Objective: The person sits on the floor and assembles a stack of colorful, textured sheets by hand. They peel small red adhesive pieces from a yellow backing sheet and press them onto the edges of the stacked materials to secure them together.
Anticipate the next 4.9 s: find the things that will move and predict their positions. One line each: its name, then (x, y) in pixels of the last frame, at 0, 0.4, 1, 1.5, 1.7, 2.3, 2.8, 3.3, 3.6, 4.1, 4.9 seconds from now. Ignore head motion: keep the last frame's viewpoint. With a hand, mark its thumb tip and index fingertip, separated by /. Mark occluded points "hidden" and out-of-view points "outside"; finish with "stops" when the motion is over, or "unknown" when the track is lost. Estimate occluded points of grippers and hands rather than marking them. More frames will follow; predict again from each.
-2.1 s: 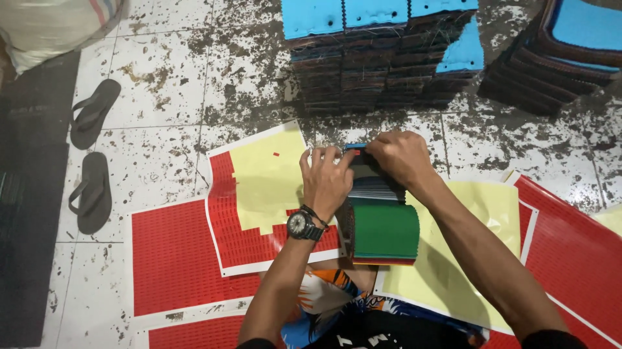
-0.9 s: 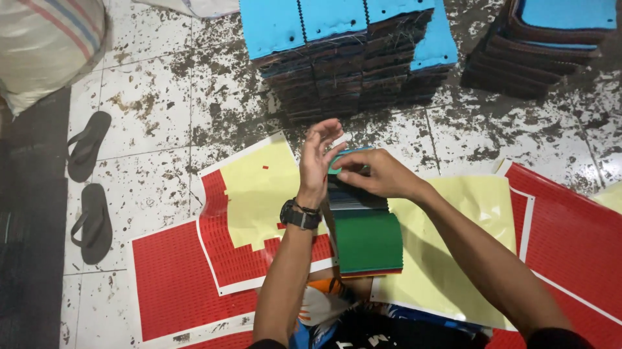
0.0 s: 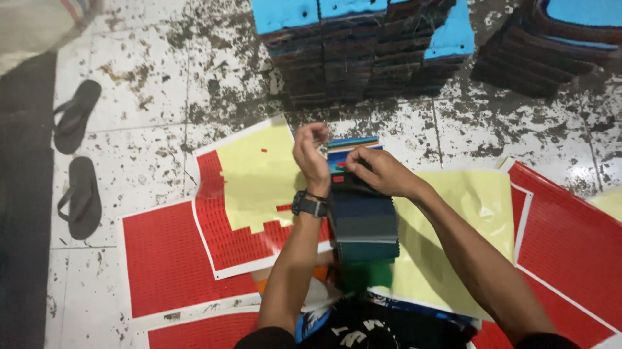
multicolored fabric swatch book with red labels: (363, 208) (363, 204) (361, 206) (360, 204) (360, 204) (360, 206) (362, 206) (364, 207) (364, 207) (365, 206) (368, 225)
small red sticker: (341, 166) (343, 168) (341, 168) (340, 173) (338, 178) (342, 180) (337, 180) (339, 181) (340, 182) (341, 183) hidden
left hand: (307, 133)/(323, 127) (328, 174)/(329, 166) (333, 196)/(332, 204) (337, 200)/(338, 197) (332, 190)/(334, 181) (333, 190)/(334, 184) (330, 194)/(330, 189) (329, 195)/(336, 182) (332, 198)/(338, 182) (328, 200)/(326, 182) (358, 264)/(339, 248)
right hand: (348, 168)/(347, 166) (351, 170)/(348, 167) (347, 167)/(348, 170) (347, 175)/(347, 176) (347, 179)/(349, 179) (351, 180)/(353, 180) (347, 182)/(349, 179) (346, 182)/(350, 179) (352, 183)/(351, 173) (359, 182)/(360, 176) (360, 180)/(362, 177)

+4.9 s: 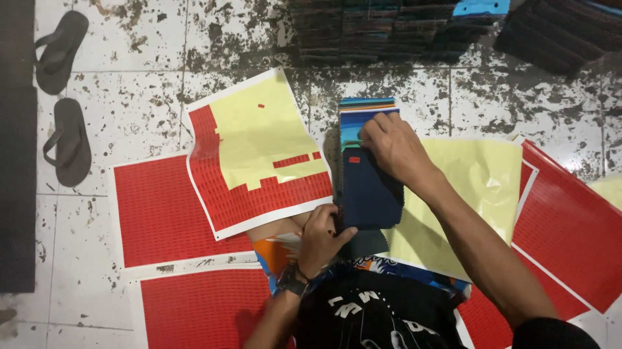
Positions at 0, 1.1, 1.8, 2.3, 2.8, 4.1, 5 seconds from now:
multicolored fabric swatch book with red labels: (370, 189) (368, 240) (380, 261) (423, 225) (367, 189) (383, 193) (386, 205)
left hand: (356, 227)/(338, 211) (344, 239)/(340, 221) (359, 270)/(354, 244) (319, 213)/(368, 246) (347, 197)/(357, 186) (357, 228)/(340, 193) (363, 216)/(352, 210)
right hand: (367, 142)/(370, 139) (395, 258)/(388, 229) (391, 279)/(385, 248) (441, 273)/(425, 220) (449, 215)/(441, 185) (394, 164)/(399, 159) (395, 183)/(399, 174)

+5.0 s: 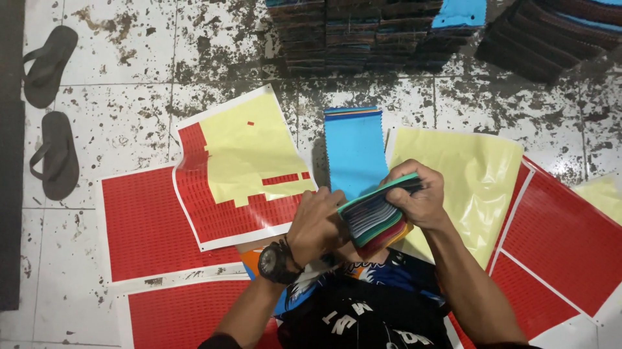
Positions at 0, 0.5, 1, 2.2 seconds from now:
multicolored fabric swatch book with red labels: (377, 213) (376, 218) (405, 244) (450, 209)
left hand: (354, 225)/(343, 218) (351, 231)/(345, 224) (368, 243)/(363, 235) (438, 278)/(439, 266)
right hand: (385, 192)/(389, 182) (383, 195)/(388, 187) (422, 240)/(427, 227) (464, 184)/(432, 171)

